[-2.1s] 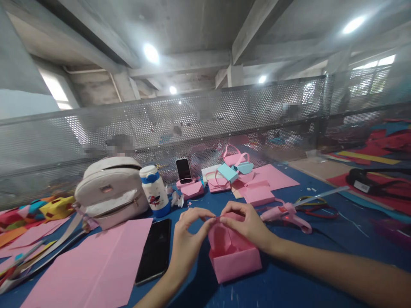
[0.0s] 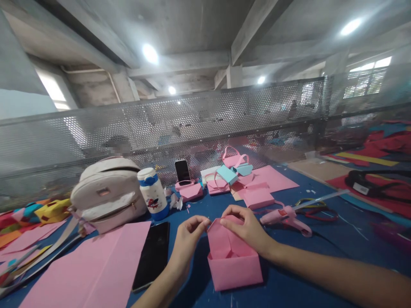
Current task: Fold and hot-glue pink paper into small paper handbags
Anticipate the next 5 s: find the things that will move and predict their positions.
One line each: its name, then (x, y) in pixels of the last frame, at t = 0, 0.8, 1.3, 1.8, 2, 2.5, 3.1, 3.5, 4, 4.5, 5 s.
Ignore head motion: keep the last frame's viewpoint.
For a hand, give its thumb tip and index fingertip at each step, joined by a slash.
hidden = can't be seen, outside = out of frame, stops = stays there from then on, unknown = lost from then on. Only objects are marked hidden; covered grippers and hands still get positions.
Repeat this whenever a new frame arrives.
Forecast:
partly folded pink paper handbag: (232, 256) (228, 252) (231, 251) (237, 255) (238, 258) (243, 268) (253, 261) (251, 259) (249, 260) (248, 265) (251, 267)
left hand: (212, 218)/(210, 226) (203, 215)/(204, 224) (201, 215)/(203, 220) (208, 231)/(211, 236) (207, 237)/(213, 239) (207, 240)/(211, 237) (207, 236)/(208, 240) (205, 239)/(207, 242) (199, 232)/(202, 236) (204, 216)/(205, 220) (209, 215)/(210, 217)
right hand: (220, 220)/(223, 223) (223, 227)/(223, 229) (225, 224)/(225, 232) (226, 226)/(225, 240) (226, 227)/(223, 242) (230, 233)/(231, 247) (243, 234)/(246, 252) (243, 234)/(250, 252) (243, 236)/(247, 254) (243, 238)/(249, 257) (243, 239)/(252, 256)

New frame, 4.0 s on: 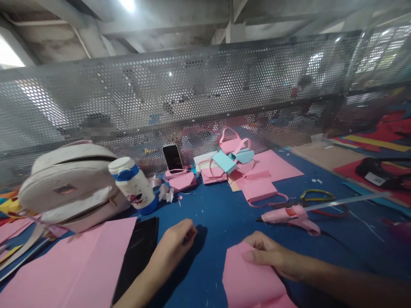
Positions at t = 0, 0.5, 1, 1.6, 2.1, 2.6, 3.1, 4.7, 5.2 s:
partly folded pink paper handbag: (253, 287) (252, 292) (256, 297) (255, 297) (257, 301) (255, 299) (252, 294) outside (256, 307)
left hand: (190, 234)/(194, 239) (196, 214)/(198, 218) (202, 210)/(204, 212) (204, 222)/(206, 224) (199, 223)/(199, 227) (203, 219)/(206, 220) (202, 218)/(205, 224) unknown
right hand: (247, 257)/(249, 271) (246, 259)/(251, 274) (247, 263)/(255, 273) (246, 265)/(255, 273) (246, 265)/(251, 273) (248, 266)/(251, 277) (247, 265)/(253, 276) (248, 270)/(245, 279) (247, 270)/(252, 276)

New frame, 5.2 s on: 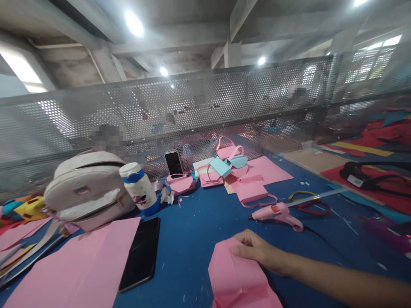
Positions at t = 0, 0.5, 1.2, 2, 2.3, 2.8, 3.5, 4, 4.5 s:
partly folded pink paper handbag: (240, 281) (240, 287) (233, 273) (230, 274) (230, 274) (231, 276) (230, 276) (233, 276) (234, 278)
right hand: (232, 250)/(239, 261) (231, 253)/(236, 263) (226, 238)/(245, 247) (223, 248)/(243, 253) (224, 251)/(242, 256) (224, 251)/(242, 257) (225, 253)/(242, 258) (226, 246)/(242, 252) (225, 243)/(241, 250)

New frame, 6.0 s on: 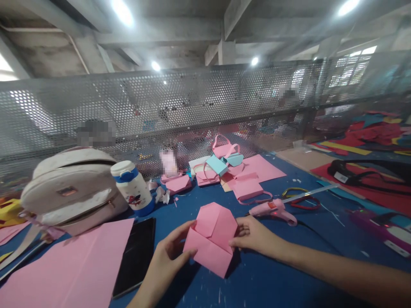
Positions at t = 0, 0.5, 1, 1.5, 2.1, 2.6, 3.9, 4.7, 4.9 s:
partly folded pink paper handbag: (212, 239) (210, 252) (211, 271) (220, 252) (211, 247) (210, 236) (208, 231) stops
left hand: (198, 246)/(197, 222) (191, 222)/(198, 216) (212, 220)/(219, 222) (211, 295)/(216, 260) (204, 254)/(207, 248) (197, 246)/(202, 249) (202, 247)/(203, 239) (203, 245)/(205, 234) (206, 247)/(204, 232)
right hand: (225, 247)/(228, 240) (236, 289)/(216, 218) (229, 253)/(224, 253) (240, 254)/(237, 252) (228, 236)/(224, 241) (226, 235)/(228, 240) (220, 240)/(215, 232) (218, 240)/(214, 240) (220, 239)/(214, 243)

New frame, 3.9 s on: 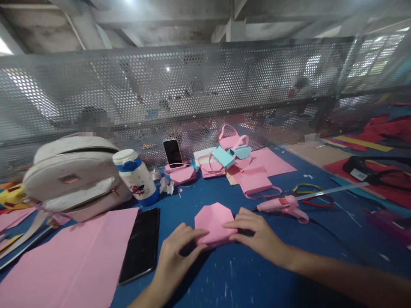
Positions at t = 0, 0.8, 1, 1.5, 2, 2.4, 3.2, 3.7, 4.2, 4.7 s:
partly folded pink paper handbag: (215, 226) (217, 225) (217, 225) (221, 253) (218, 250) (219, 243) (217, 223) (214, 215) stops
left hand: (208, 242)/(209, 233) (209, 239)/(211, 228) (212, 242)/(211, 226) (204, 249)/(208, 253) (207, 254)/(211, 253) (207, 255)/(209, 254) (202, 231)/(207, 223) (206, 229)/(208, 225) (207, 228)/(208, 219) (208, 227)/(213, 226)
right hand: (228, 236)/(222, 227) (225, 235)/(221, 235) (227, 234)/(221, 238) (241, 235)/(228, 233) (234, 247)/(232, 247) (236, 250)/(234, 247) (231, 222)/(230, 216) (225, 223)/(222, 221) stops

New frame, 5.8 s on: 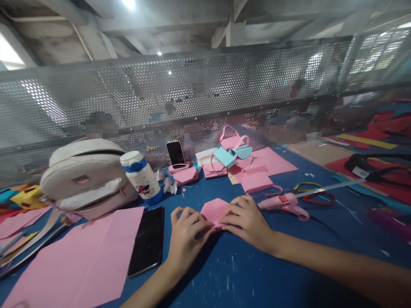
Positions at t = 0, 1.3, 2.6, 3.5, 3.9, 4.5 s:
partly folded pink paper handbag: (215, 214) (214, 218) (216, 223) (214, 225) stops
left hand: (214, 224)/(214, 226) (208, 226)/(206, 231) (214, 230)/(213, 240) (207, 235)/(207, 239) unknown
right hand: (221, 225)/(219, 224) (225, 220)/(227, 223) (218, 232)/(223, 235) (229, 218)/(226, 227) (229, 225)/(224, 230) (231, 224)/(230, 230)

